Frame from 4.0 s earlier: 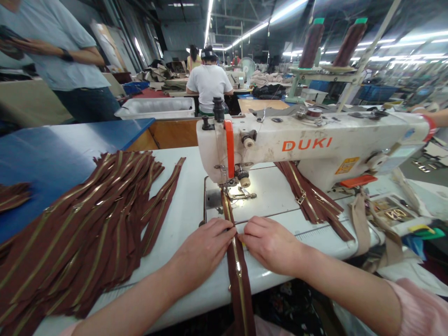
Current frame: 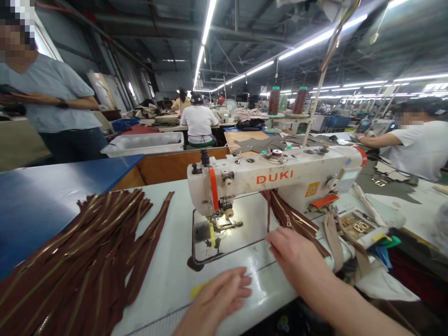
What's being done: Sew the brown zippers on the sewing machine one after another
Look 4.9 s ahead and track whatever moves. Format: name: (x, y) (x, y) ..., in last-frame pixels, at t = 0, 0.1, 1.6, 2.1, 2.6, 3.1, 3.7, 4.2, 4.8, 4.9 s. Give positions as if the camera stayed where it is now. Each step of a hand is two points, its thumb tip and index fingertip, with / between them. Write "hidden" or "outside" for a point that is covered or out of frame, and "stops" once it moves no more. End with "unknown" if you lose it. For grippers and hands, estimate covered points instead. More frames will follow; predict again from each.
brown zipper with gold teeth: (269, 207) (257, 229) (276, 274) (268, 271) (234, 298) (196, 275) (209, 230) stops
left hand: (241, 269)/(255, 275) (256, 266)/(266, 276) unknown
right hand: (276, 246)/(271, 252) (267, 275)/(259, 280) (265, 249)/(265, 246) (259, 245)/(256, 248) unknown

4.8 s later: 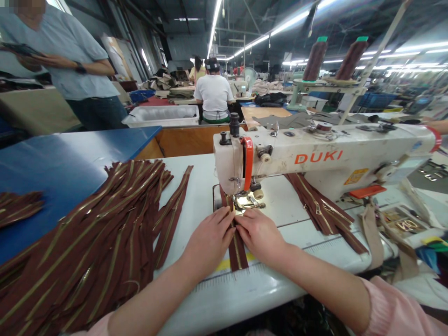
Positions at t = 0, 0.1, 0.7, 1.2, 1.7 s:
right hand: (239, 225)/(234, 224) (238, 225)/(234, 225) (249, 206)/(245, 211) (233, 200)/(233, 200) (232, 200)/(231, 199)

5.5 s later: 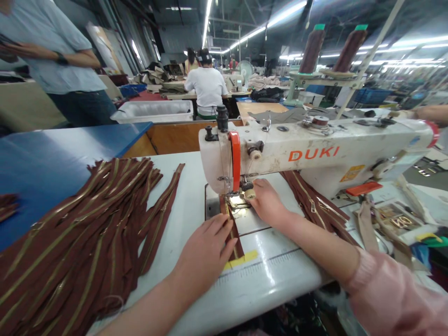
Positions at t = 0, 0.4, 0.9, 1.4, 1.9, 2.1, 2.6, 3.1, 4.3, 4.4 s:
left hand: (234, 238)/(235, 225) (229, 266)/(239, 254) (229, 270)/(241, 260) (231, 268)/(244, 257) (230, 268)/(244, 257) (232, 268)/(244, 256) (231, 267)/(242, 256) (232, 251)/(239, 240) (230, 241)/(234, 226) (229, 240)/(232, 225)

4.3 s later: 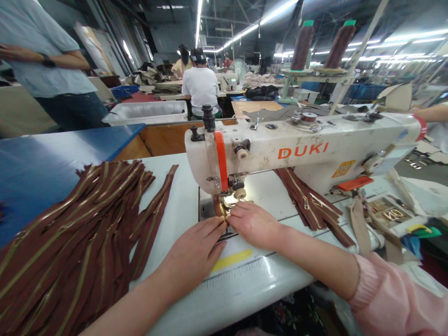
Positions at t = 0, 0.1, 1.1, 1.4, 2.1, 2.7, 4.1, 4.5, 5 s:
brown zipper with gold teeth: (218, 200) (218, 200) (218, 199) (218, 198) (205, 216) (184, 231) (131, 294) (134, 291) (138, 289)
left hand: (223, 241)/(227, 226) (223, 241)/(226, 225) (221, 219)/(224, 211) (220, 219)/(224, 212) (196, 237)/(211, 230) (225, 249)/(224, 249) (213, 232)/(220, 232) (210, 233)/(219, 232) (209, 237)/(223, 231)
right hand: (230, 225)/(232, 227) (231, 223)/(232, 225) (230, 216)/(231, 219) (232, 217)/(233, 220) (231, 220)/(229, 224) (233, 246)/(230, 245) (230, 220)/(225, 226) (228, 218)/(226, 225) (229, 218)/(229, 223)

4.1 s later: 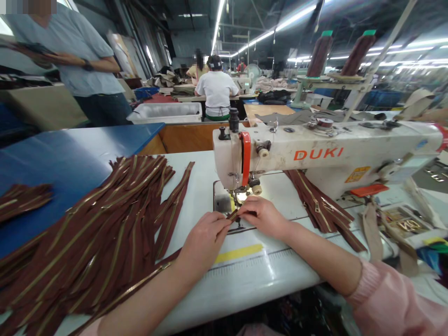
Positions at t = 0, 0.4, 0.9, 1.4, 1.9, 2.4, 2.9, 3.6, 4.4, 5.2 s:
brown zipper with gold teeth: (158, 268) (161, 266) (163, 265) (166, 264) (215, 287) (222, 293) (241, 283) (241, 276) (241, 267) (241, 268)
left hand: (228, 224)/(233, 225) (226, 224)/(233, 224) (224, 228)/(236, 224) (225, 230)/(236, 229) (230, 231)/(238, 235) (222, 236)/(238, 227) (231, 227)/(239, 219) (228, 226)/(240, 216) (231, 218)/(241, 210) (232, 218)/(241, 213)
right hand: (243, 215)/(238, 220) (241, 213)/(239, 219) (242, 213)/(241, 218) (240, 212)/(241, 216) (237, 212)/(239, 215) (237, 210)/(236, 213) (243, 226)/(240, 229) (242, 229)/(242, 231) (241, 222)/(242, 225) (241, 222)/(241, 223)

